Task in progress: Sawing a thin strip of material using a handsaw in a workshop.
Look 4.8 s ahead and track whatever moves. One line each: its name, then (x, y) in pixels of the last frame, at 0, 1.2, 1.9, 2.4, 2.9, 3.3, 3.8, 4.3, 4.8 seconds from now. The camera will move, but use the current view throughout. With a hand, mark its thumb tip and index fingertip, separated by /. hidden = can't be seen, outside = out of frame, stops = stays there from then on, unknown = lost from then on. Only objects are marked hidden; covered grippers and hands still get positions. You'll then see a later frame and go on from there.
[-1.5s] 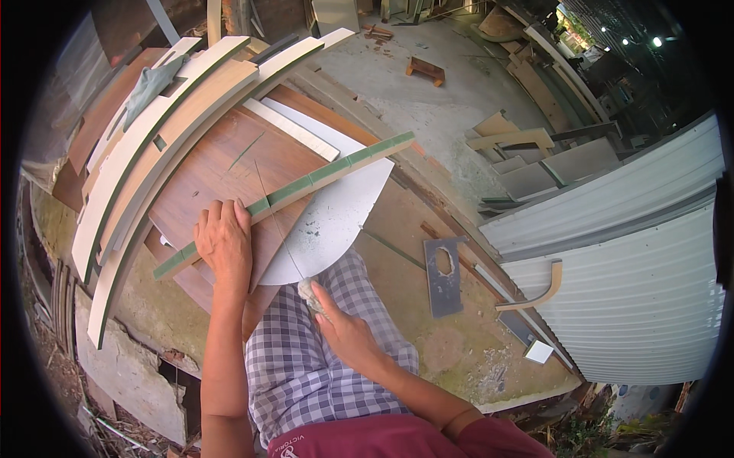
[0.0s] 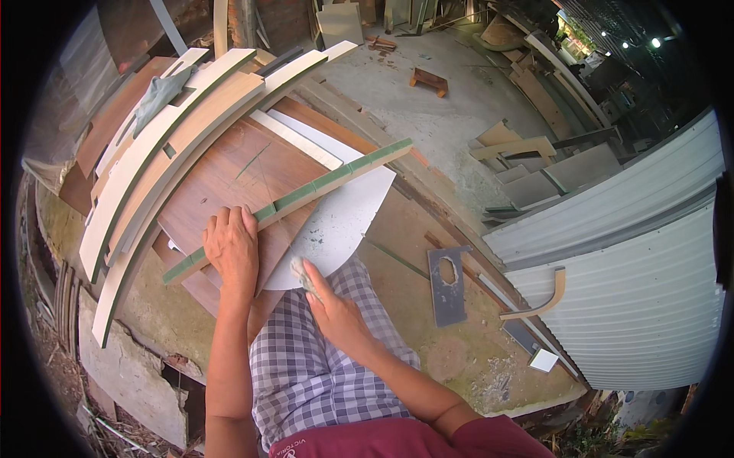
thin handsaw with cloth-wrapped handle: (284, 232) (294, 256) (292, 249) (288, 237) (287, 232) (295, 248) stops
right hand: (309, 297)/(310, 257) (318, 314)/(318, 278) (321, 313)/(322, 275) (319, 304)/(319, 265) (315, 299)/(315, 258) (318, 307)/(320, 268) stops

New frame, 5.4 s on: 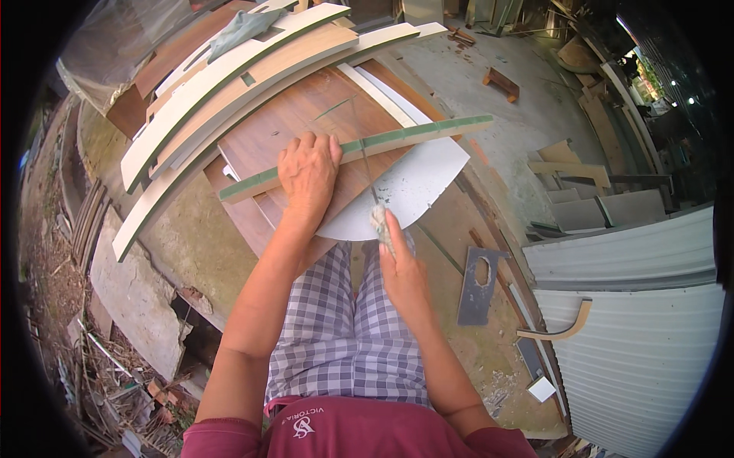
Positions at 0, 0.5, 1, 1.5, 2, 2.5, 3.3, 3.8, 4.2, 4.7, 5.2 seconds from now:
long green-edged wooden strip: (357, 149) (353, 154) (353, 154) (354, 155) (352, 157) (358, 152) (361, 155) (366, 160) (364, 160) (363, 163) (371, 163)
thin handsaw with cloth-wrapped handle: (372, 181) (372, 196) (375, 200) (377, 204) (378, 209) (371, 207) (363, 159) (365, 157) (370, 208) (371, 223) (366, 221)
left hand: (331, 139)/(322, 149) (333, 142)/(325, 152) (335, 144)/(327, 154) (336, 145)/(328, 153) (336, 145)/(328, 154) (333, 141)/(323, 148) (334, 145)/(325, 154) (336, 151)/(326, 160) (333, 153)/(324, 160) stops
right hand: (379, 248)/(390, 208) (382, 258)/(392, 219) (384, 264)/(393, 227) (385, 269)/(394, 233) (385, 273)/(393, 237) (378, 271)/(392, 234) (375, 238)/(387, 200) (373, 236)/(386, 198) (376, 278)/(390, 239) (377, 288)/(393, 251) (371, 287)/(388, 251)

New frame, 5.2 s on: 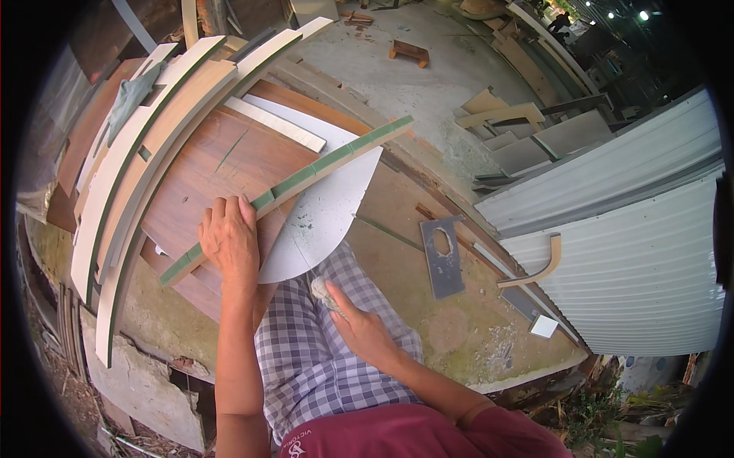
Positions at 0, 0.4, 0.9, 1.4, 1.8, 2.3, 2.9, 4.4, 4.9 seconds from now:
long green-edged wooden strip: (284, 191) (285, 189) (254, 174) (275, 193) (265, 199) (262, 201) (267, 202) (275, 204) (258, 191)
thin handsaw with cloth-wrapped handle: (299, 251) (280, 213) (283, 222) (278, 194) (291, 219) (296, 226) (286, 200) (293, 184) (308, 226)
left hand: (241, 199)/(237, 207) (242, 197)/(238, 204) (224, 185)/(221, 194) (244, 195)/(240, 204) (242, 196)/(239, 207) (243, 198)/(239, 208) (245, 198)/(242, 207) (264, 200)/(256, 210) (245, 210)/(232, 202)
right hand: (329, 311)/(330, 273) (311, 280)/(312, 238) (324, 288)/(321, 246) (311, 262)/(310, 220) (323, 285)/(318, 243) (329, 289)/(324, 250) (322, 268)/(318, 229) (326, 253)/(325, 213) (342, 285)/(336, 249)

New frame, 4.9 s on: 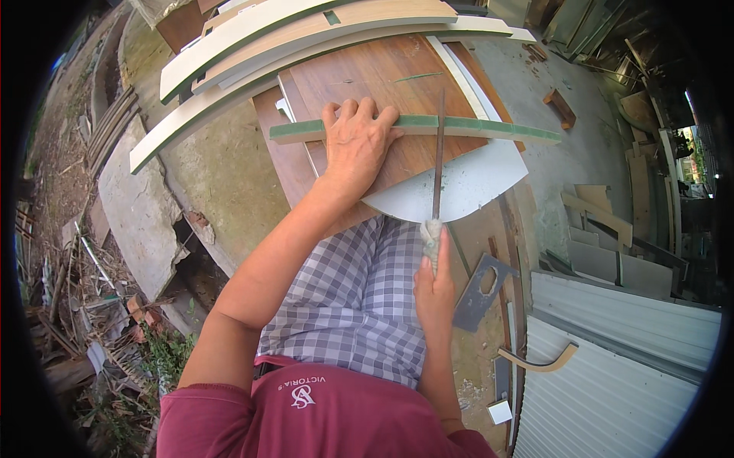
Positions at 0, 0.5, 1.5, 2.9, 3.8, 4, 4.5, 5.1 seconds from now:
thin handsaw with cloth-wrapped handle: (437, 185) (442, 187) (448, 141) (441, 178) (446, 148) (438, 196) (438, 208) (436, 196)
right hand: (427, 254)/(445, 221) (432, 251)/(448, 218) (437, 220)/(455, 186) (433, 251)/(453, 217) (435, 221)/(454, 187) (427, 266)/(447, 234) (424, 270)/(444, 238) (425, 262)/(443, 230)

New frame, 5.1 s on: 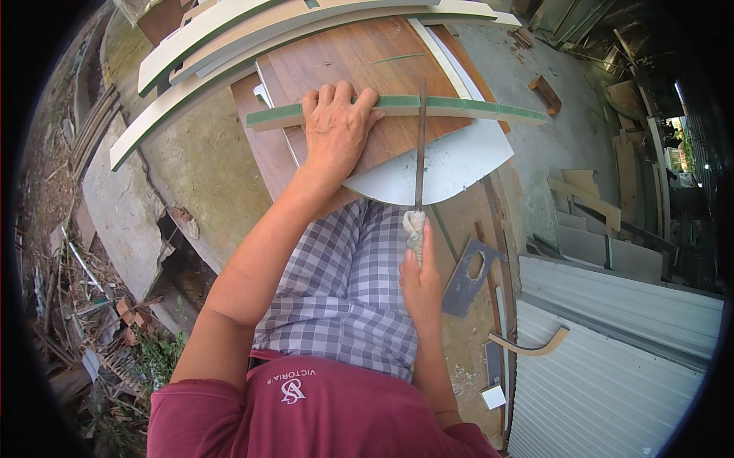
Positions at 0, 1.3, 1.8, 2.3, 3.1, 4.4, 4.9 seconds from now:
long green-edged wooden strip: (401, 105) (401, 108) (398, 107) (401, 108) (407, 112) (404, 114) (391, 91)
thin handsaw with cloth-wrapped handle: (420, 179) (424, 138) (423, 166) (422, 183) (432, 110) (425, 154) (416, 138)
right hand: (410, 246)/(427, 212) (415, 214)/(432, 181) (414, 239)/(433, 204) (410, 248)/(425, 217) (424, 189)/(443, 155) (413, 225)/(431, 192) (415, 216)/(431, 180)

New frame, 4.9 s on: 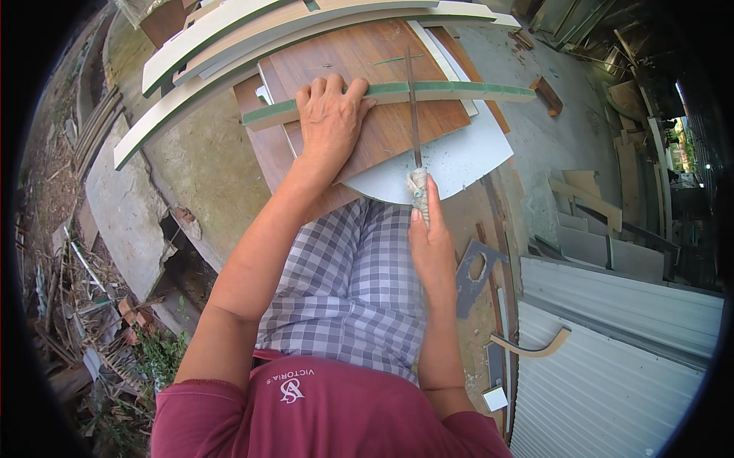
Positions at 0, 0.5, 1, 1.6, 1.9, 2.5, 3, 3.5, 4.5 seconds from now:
long green-edged wooden strip: (390, 93) (395, 99) (397, 102) (390, 87) (393, 93) (398, 103) (402, 104) (405, 109) hidden
thin handsaw with cloth-wrapped handle: (415, 140) (416, 122) (417, 127) (415, 146) (411, 130) (418, 115) (422, 108) (425, 108) (439, 115)
left hand: (370, 101)/(363, 88) (371, 105)/(366, 91) (371, 108)/(366, 93) (367, 95)/(361, 79) (367, 101)/(362, 85) (373, 109)/(370, 92) (375, 110)/(371, 95) (378, 114)/(375, 98) unknown
right hand: (414, 216)/(430, 181) (414, 199)/(430, 165) (412, 200)/(427, 169) (414, 221)/(429, 186) (407, 206)/(423, 172) (409, 194)/(427, 159) (413, 187)/(430, 155) (418, 183)/(435, 150) (431, 186)/(449, 156)

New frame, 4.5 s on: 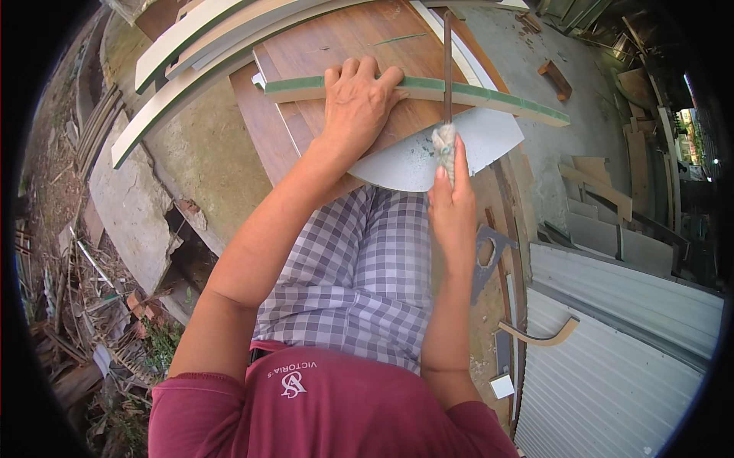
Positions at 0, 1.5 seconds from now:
thin handsaw with cloth-wrapped handle: (447, 98) (471, 117)
right hand: (440, 173)/(458, 141) (455, 202)/(482, 166)

